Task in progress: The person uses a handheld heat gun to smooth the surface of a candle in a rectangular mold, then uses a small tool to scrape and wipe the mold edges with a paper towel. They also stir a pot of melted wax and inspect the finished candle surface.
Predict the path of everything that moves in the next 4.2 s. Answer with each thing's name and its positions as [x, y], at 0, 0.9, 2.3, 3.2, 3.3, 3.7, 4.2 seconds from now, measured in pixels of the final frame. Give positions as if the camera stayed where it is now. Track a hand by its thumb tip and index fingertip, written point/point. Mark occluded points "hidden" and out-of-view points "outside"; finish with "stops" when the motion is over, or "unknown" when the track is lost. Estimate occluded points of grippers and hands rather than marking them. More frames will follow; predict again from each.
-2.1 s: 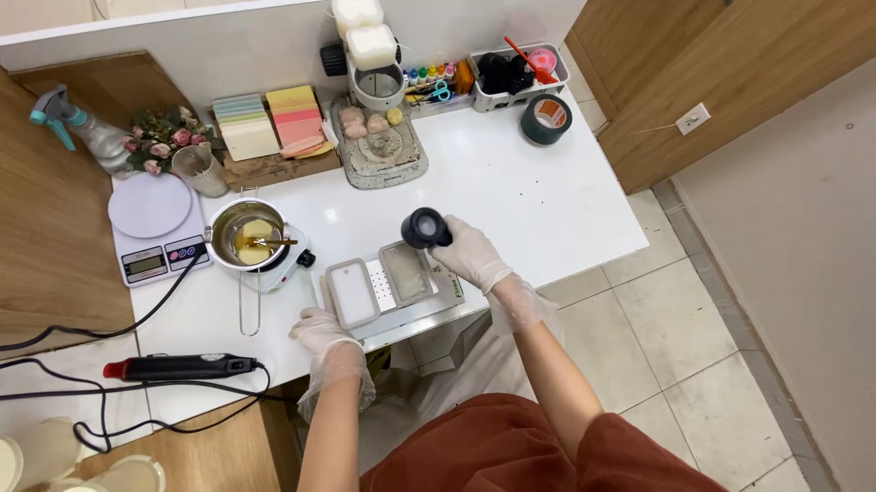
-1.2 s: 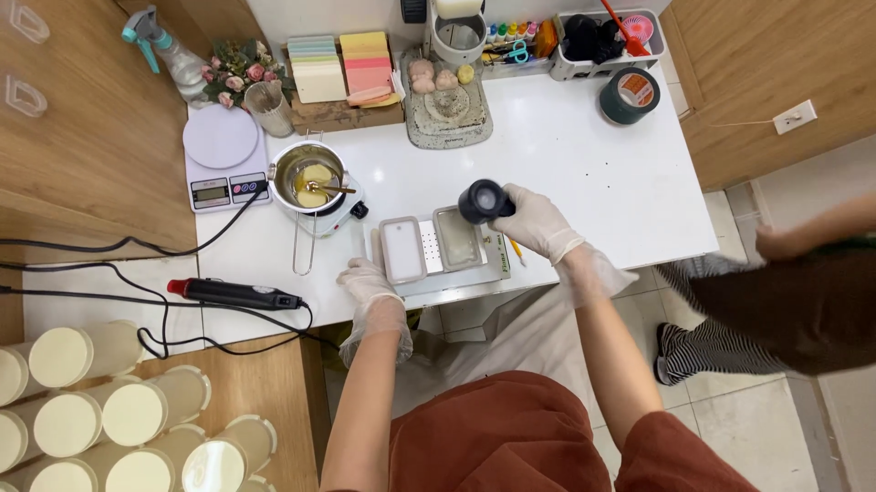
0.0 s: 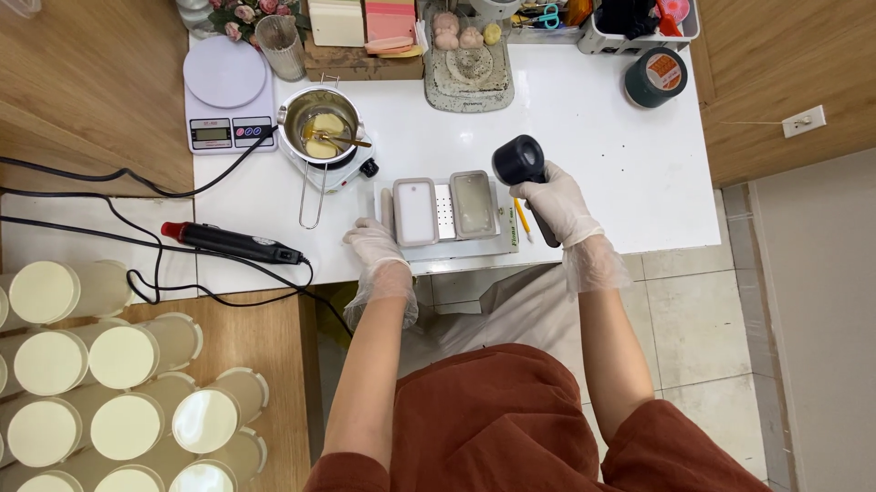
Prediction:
black handheld mini fan: [527, 178] [510, 173] [517, 179] [522, 206] [521, 198] [517, 256] [531, 228]
right hand: [515, 190]/[518, 177] [501, 185]/[505, 178] [506, 190]/[514, 177] [509, 223]/[522, 206] [508, 215]/[520, 197] [503, 274]/[509, 254] [513, 231]/[524, 219]

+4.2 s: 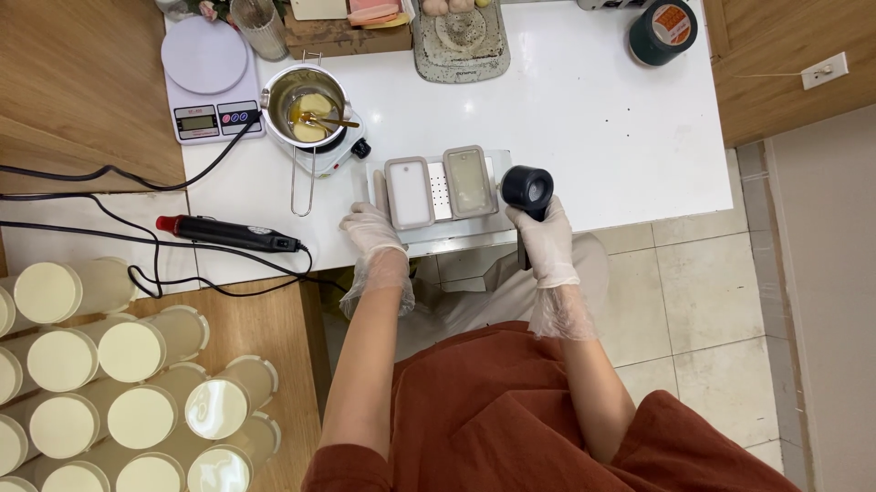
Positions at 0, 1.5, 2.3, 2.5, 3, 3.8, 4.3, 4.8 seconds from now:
black handheld mini fan: [528, 205] [529, 225] [532, 225] [506, 257] [534, 245] [533, 224] [541, 181] [520, 146]
left hand: [385, 239]/[358, 206] [384, 235]/[356, 207] [404, 263]/[361, 223] [405, 260]/[365, 223] [401, 255]/[360, 217] [385, 227]/[361, 193] [390, 229]/[362, 190] [381, 231]/[359, 205]
right hand: [510, 209]/[521, 195] [513, 228]/[519, 215] [520, 218]/[518, 216] [493, 252]/[492, 249] [526, 232]/[521, 237] [523, 215]/[524, 219] [521, 174]/[528, 173] [501, 150]/[513, 142]

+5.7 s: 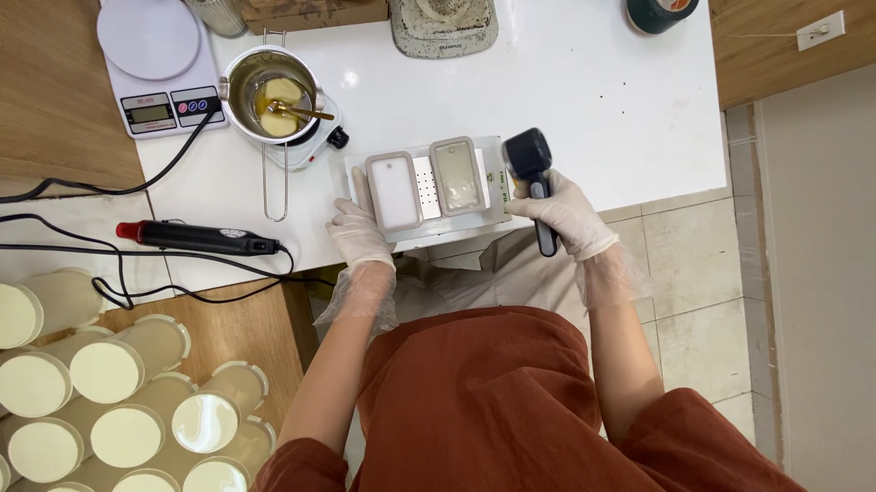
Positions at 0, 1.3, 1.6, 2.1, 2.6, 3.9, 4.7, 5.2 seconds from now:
black handheld mini fan: [535, 182] [604, 188] [603, 190] [594, 198] [555, 174] [565, 206] stops
black heat gun with red nozzle: [197, 236] [197, 236] [197, 236] [197, 236] [197, 236] [225, 322] [390, 354] [435, 284]
left hand: [380, 240]/[338, 203] [381, 242]/[330, 203] [366, 235]/[330, 203] [383, 249]/[333, 208] [388, 297]/[332, 255] [231, 331]/[135, 346] [331, 417]/[365, 354] [329, 407]/[319, 324]
right hand: [508, 208]/[517, 191] [560, 205]/[539, 183] [559, 210]/[539, 187] [563, 200]/[548, 184] [553, 169]/[567, 166] [586, 169]/[594, 143] [378, 431]/[340, 447] [420, 334]/[405, 279]

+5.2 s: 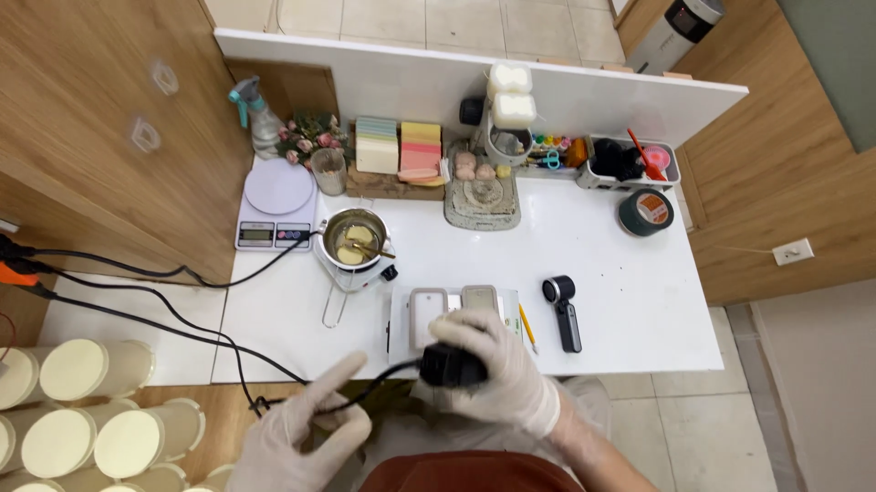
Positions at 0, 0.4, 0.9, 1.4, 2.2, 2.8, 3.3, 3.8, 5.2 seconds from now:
black heat gun with red nozzle: [453, 365] [510, 252] [507, 266] [502, 267] [486, 387] [472, 400] [473, 394] stops
left hand: [359, 429]/[363, 368] [356, 349]/[346, 307] [376, 352]/[375, 315] [379, 348]/[377, 311] [369, 368]/[371, 329] [366, 380]/[365, 343] stops
right hand: [439, 384]/[437, 325] [482, 257]/[498, 218] [488, 244]/[509, 229] [494, 255]/[504, 230] [455, 430]/[465, 359] [448, 446]/[433, 427] [450, 439]/[437, 421] [448, 441]/[436, 419] [444, 450]/[439, 414]

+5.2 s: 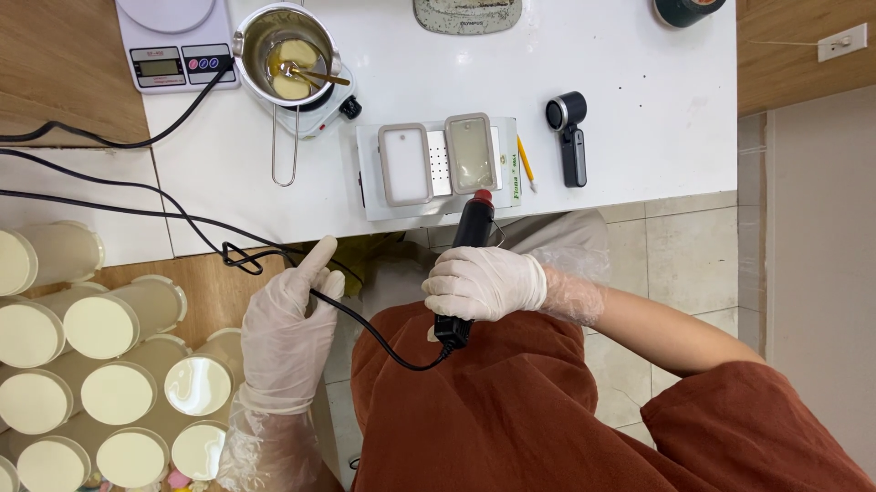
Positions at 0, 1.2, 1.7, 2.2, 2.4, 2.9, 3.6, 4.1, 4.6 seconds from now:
black heat gun with red nozzle: [464, 268] [472, 260] [543, 144] [572, 125] [572, 123] [552, 110] [459, 262] [448, 287] [451, 291]
left hand: [342, 279]/[331, 239] [341, 279]/[332, 241] [375, 233]/[361, 192] [418, 207]/[414, 159] [419, 209]/[414, 160] [378, 216]/[367, 171] [331, 287]/[327, 251] [342, 284]/[340, 244] [337, 286]/[334, 248]
right hand: [437, 334]/[429, 301] [441, 321]/[437, 290] [516, 155]/[566, 103] [575, 92]/[609, 79] [575, 90]/[606, 82] [523, 98]/[583, 64] [422, 333]/[428, 295] [412, 364]/[412, 319] [413, 356]/[404, 325]

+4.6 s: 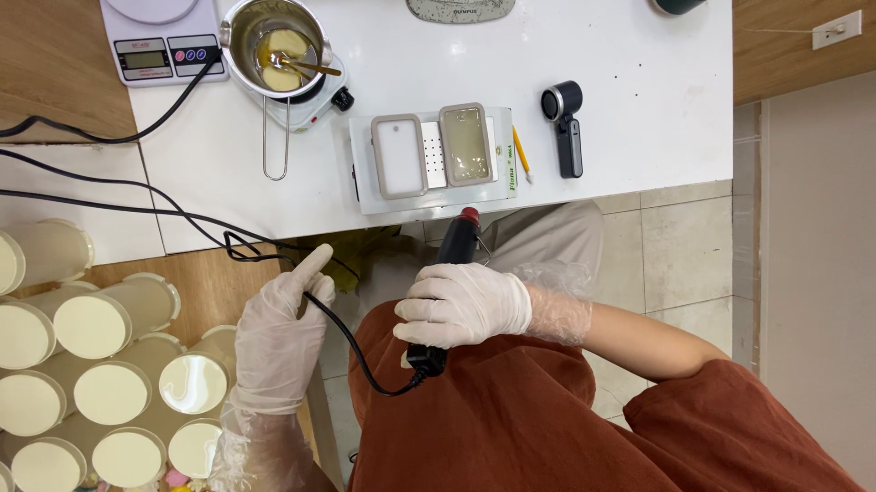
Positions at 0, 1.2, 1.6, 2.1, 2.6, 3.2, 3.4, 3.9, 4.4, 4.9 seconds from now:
black heat gun with red nozzle: [443, 291] [339, 351] [281, 304] [232, 238] [213, 245] [227, 237] stops
small yellow-handled scraping tool: [521, 152] [521, 152] [521, 152] [521, 152] [508, 164] [535, 123] [526, 124] [520, 127] [519, 148] [525, 164]
left hand: [329, 286]/[326, 247] [322, 331]/[349, 322] [277, 292]/[298, 277] [250, 230]/[239, 236] [233, 235]/[185, 243] [432, 264]/[442, 256] [464, 222]/[475, 216] [470, 194]/[482, 190] stops
right hand: [406, 355]/[397, 325] [315, 422]/[288, 444] [357, 387]/[313, 391] [527, 184]/[535, 167] [515, 184]/[514, 155] [529, 132]/[523, 118] [520, 132]/[509, 120] [516, 136]/[506, 126] [516, 156]/[507, 148] [521, 176]/[511, 167]

